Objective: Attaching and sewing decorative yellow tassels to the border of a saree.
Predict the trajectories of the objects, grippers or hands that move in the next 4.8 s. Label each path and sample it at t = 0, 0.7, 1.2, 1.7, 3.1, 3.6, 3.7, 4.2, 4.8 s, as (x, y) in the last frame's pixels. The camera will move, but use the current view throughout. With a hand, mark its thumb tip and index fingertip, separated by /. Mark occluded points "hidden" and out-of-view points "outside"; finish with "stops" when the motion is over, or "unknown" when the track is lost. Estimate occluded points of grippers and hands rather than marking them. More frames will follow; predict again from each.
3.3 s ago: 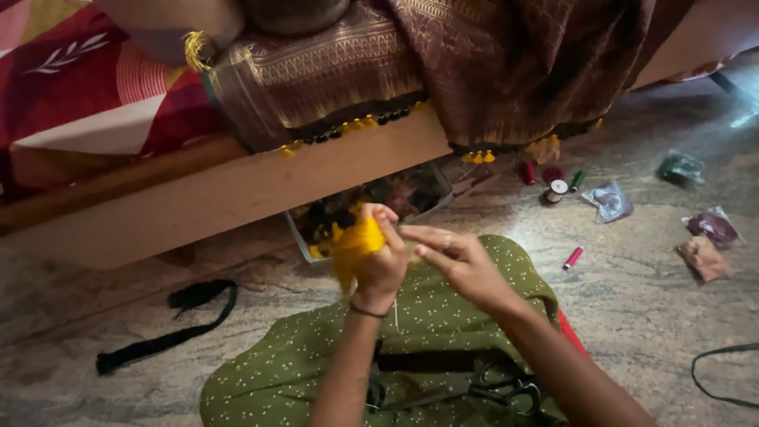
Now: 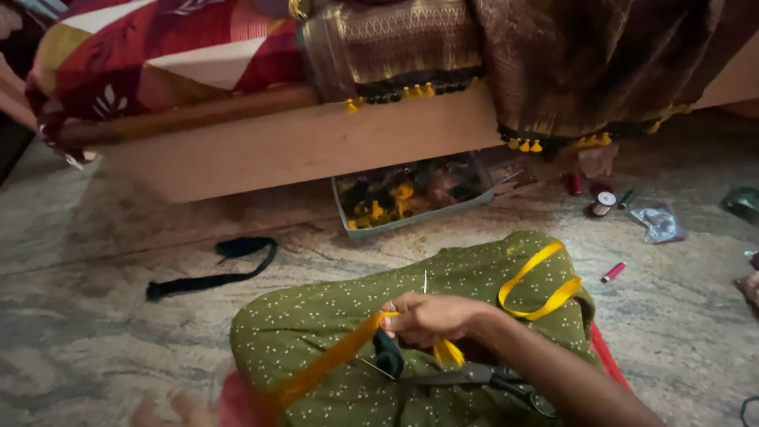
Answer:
thick yellow thread bundle: (326, 362) (306, 405) (313, 407) (315, 398) (365, 361) (375, 365) (372, 365) (321, 398) (328, 374)
left hand: (209, 413)/(223, 392) (348, 330)/(390, 345) (393, 356)/(405, 385) (367, 336)/(392, 349) (358, 344)/(385, 346) unknown
right hand: (383, 325)/(392, 333) (411, 368)/(413, 368) (414, 341)/(405, 323) (414, 337)/(394, 343) (395, 361)/(371, 349) (397, 408)/(359, 403) (391, 411)/(358, 397) (386, 369)/(375, 355) (413, 317)/(416, 336)

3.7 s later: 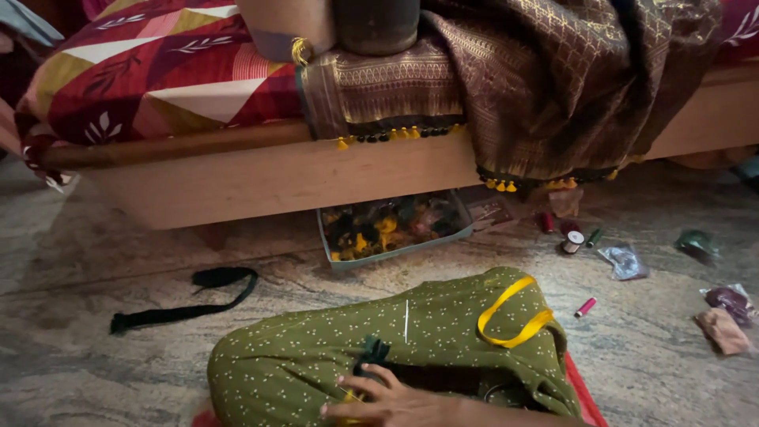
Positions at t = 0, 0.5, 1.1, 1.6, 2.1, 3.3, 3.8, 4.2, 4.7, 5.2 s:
thick yellow thread bundle: (351, 406) outside (305, 417) (124, 426) outside hidden hidden hidden outside outside
thin yellow thread skein: (506, 316) (506, 316) (506, 316) (496, 294) (505, 296) (520, 307) (478, 302) (469, 301) (457, 309) (442, 326)
right hand: outside (366, 410)/(354, 394) (393, 352)/(396, 373) (491, 319)/(489, 313) (480, 344)/(500, 332) (567, 294)/(565, 309) (560, 295)/(553, 299) (552, 297)/(547, 299) (540, 310)/(534, 307) (415, 314)/(412, 308)

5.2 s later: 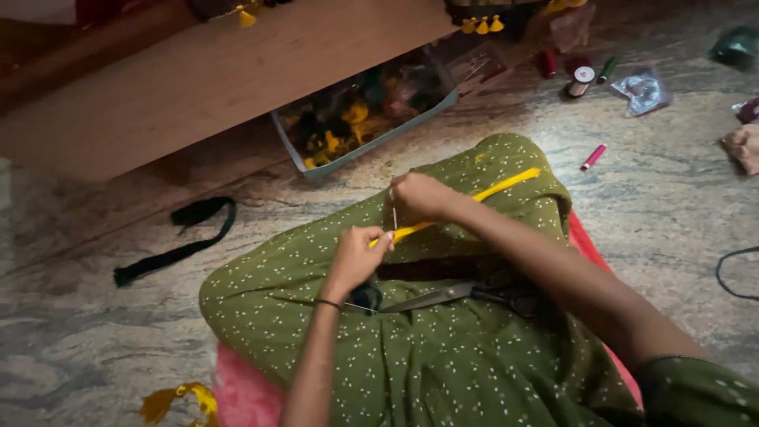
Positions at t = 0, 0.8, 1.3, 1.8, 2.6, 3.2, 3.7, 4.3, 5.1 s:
thin yellow thread skein: (421, 225) (406, 225) (404, 226) (395, 229) (378, 233) (378, 231) (379, 230) (380, 229) (377, 224)
long thin needle: (395, 213) hidden hidden (403, 254) stops
left hand: (391, 234)/(388, 246) (367, 235)/(366, 248) (361, 233)/(361, 245) (359, 234)/(360, 246) (343, 233)/(345, 247) (343, 232)/(345, 246) (344, 232)/(347, 246) (345, 233)/(348, 247) (335, 235)/(343, 247)
right hand: (401, 216)/(397, 210) (431, 185)/(430, 180) (446, 250)/(447, 247) (427, 245)/(415, 237) (401, 233)/(401, 239) (408, 229)/(409, 236) (411, 228)/(411, 235) (412, 226)/(413, 234) (434, 205)/(433, 207)

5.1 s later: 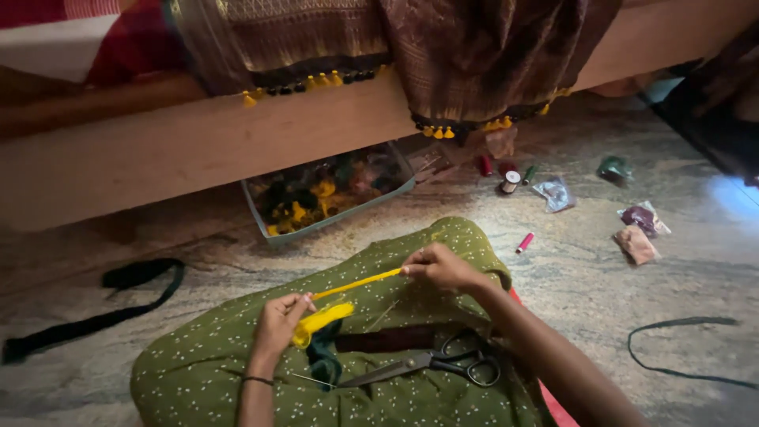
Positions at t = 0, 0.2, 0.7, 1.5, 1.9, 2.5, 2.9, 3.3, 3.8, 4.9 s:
thin yellow thread skein: (350, 287) (354, 281) (355, 283) (359, 283) (363, 283) (380, 285) (388, 284) (390, 283) (389, 282) (382, 287)
left hand: (306, 298)/(312, 311) (305, 297)/(311, 310) (306, 296)/(311, 311) (308, 296)/(314, 309) (311, 297)/(317, 310) (331, 301)/(330, 315) stops
right hand: (405, 270)/(404, 272) (419, 262)/(417, 264) (431, 261)/(429, 266) (442, 259)/(441, 263) (446, 259)/(445, 265) (462, 257)/(459, 261) (471, 258)/(468, 263) (474, 253)/(473, 256) (472, 251)/(473, 256) (412, 348)/(404, 322)

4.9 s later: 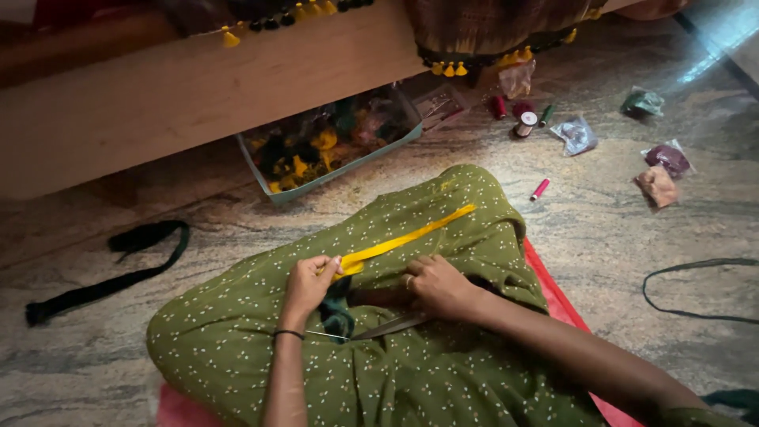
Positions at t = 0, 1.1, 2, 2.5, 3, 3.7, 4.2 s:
thin yellow thread skein: (385, 247) (359, 228) (378, 238) stops
left hand: (338, 259)/(337, 273) (299, 238)/(307, 252) (325, 248)/(328, 261) stops
right hand: (417, 306)/(409, 281) (450, 213)/(449, 217) (550, 167)/(546, 167) (510, 202)/(512, 203) (540, 145)/(541, 150) (500, 187)/(500, 200) (518, 159)/(518, 157)

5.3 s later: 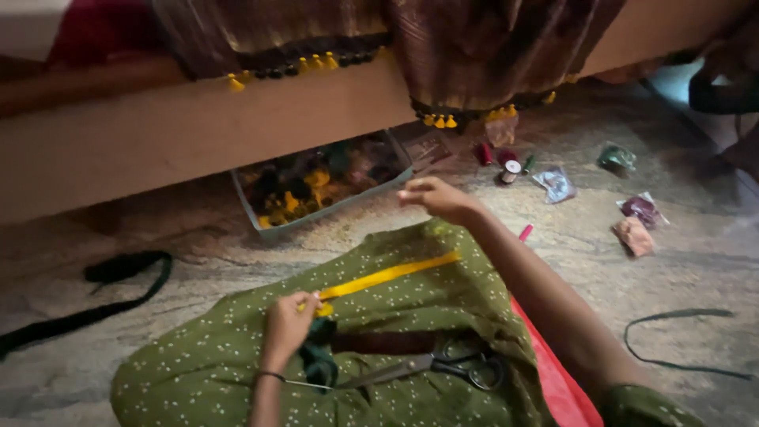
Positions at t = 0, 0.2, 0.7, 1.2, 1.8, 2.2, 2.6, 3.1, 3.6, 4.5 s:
thin yellow thread skein: (370, 280) (363, 280) (346, 283) (345, 284) (333, 294) (333, 291) (343, 289) (356, 275) (325, 270) (394, 262)
left hand: (317, 296)/(316, 304) (319, 296)/(313, 304) (307, 286)/(306, 275) (304, 284)/(302, 284) (298, 286)/(309, 282) (293, 285)/(306, 279) (282, 282)/(300, 281) (297, 276)/(307, 282) (279, 260)/(283, 246) (337, 261)/(341, 254)
right hand: (400, 196)/(401, 205) (337, 214)/(334, 218) (302, 285)/(302, 294) (325, 250)/(316, 244) (301, 280)/(296, 272) (320, 275)/(315, 271) (332, 243)/(330, 240) (325, 192)/(324, 184) (316, 261)/(302, 243) (465, 259)/(465, 252)

